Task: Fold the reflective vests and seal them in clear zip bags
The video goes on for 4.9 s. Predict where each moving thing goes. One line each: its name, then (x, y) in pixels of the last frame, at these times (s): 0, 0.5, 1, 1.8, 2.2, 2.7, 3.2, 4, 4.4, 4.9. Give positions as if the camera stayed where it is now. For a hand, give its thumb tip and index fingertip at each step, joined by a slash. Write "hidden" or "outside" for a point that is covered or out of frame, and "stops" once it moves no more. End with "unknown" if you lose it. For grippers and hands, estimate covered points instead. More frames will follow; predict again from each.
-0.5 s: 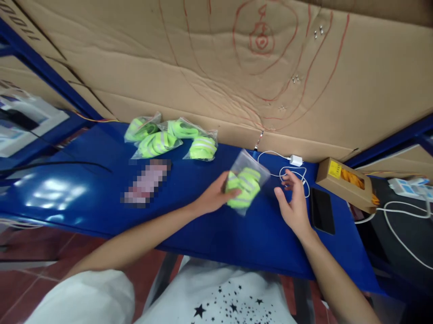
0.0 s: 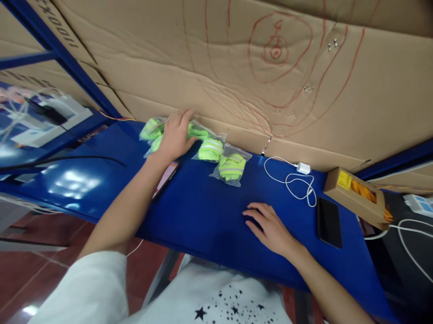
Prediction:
neon green reflective vest: (193, 131) (239, 196) (228, 194) (238, 200) (263, 192) (293, 156) (272, 173) stops
clear zip bag: (195, 131) (248, 201) (238, 200) (245, 201) (255, 185) (334, 139) (349, 142) (309, 178) stops
neon green reflective vest: (231, 167) (231, 167) (231, 167) (231, 167) (231, 167) (231, 167) (231, 167) (238, 172) (240, 193) (233, 192)
clear zip bag: (231, 165) (231, 165) (231, 165) (231, 165) (231, 165) (231, 165) (231, 165) (241, 169) (243, 192) (237, 195)
left hand: (196, 137)/(194, 117) (240, 218)/(242, 219) (265, 226)/(250, 218) (245, 198)/(239, 207) (236, 184)/(233, 192) (245, 192)/(245, 196) (250, 221)/(257, 220) (227, 184)/(241, 174) (222, 203)/(241, 204) (265, 219)/(248, 210)
right hand: (249, 222)/(243, 214) (266, 208)/(255, 205) (259, 211)/(254, 207) (258, 213)/(263, 218) (278, 194)/(272, 196) (343, 126)/(350, 123) (355, 169)/(369, 158) (264, 190)/(260, 180) (260, 194)/(256, 197) (254, 205)/(256, 211)

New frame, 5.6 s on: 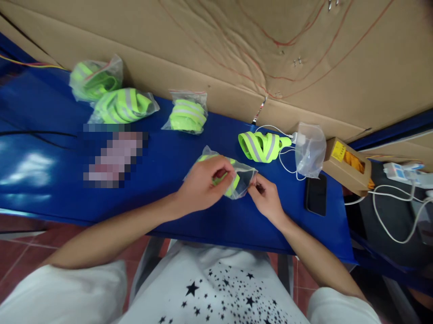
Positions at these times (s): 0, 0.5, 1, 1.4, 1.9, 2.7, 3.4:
neon green reflective vest: (222, 176) (255, 130) (235, 127) (234, 144) (237, 131) stops
clear zip bag: (229, 176) (244, 122) (321, 57) (320, 145) (315, 144) (314, 150) (314, 150)
green reflective vest in zip bag: (187, 114) (187, 114) (187, 114) (187, 114) (192, 108) (223, 185) (227, 192)
left hand: (235, 175)/(230, 182) (199, 123)/(204, 131) (220, 145)/(221, 142) (237, 155)/(233, 125) (210, 116)/(198, 88) (210, 199)/(231, 197) (252, 215)/(238, 216)
right hand: (246, 184)/(252, 192) (287, 126)/(274, 136) outside/(385, 30) (337, 139)/(354, 119) (322, 149)/(323, 133) (249, 189)/(247, 193) (247, 208)/(249, 215)

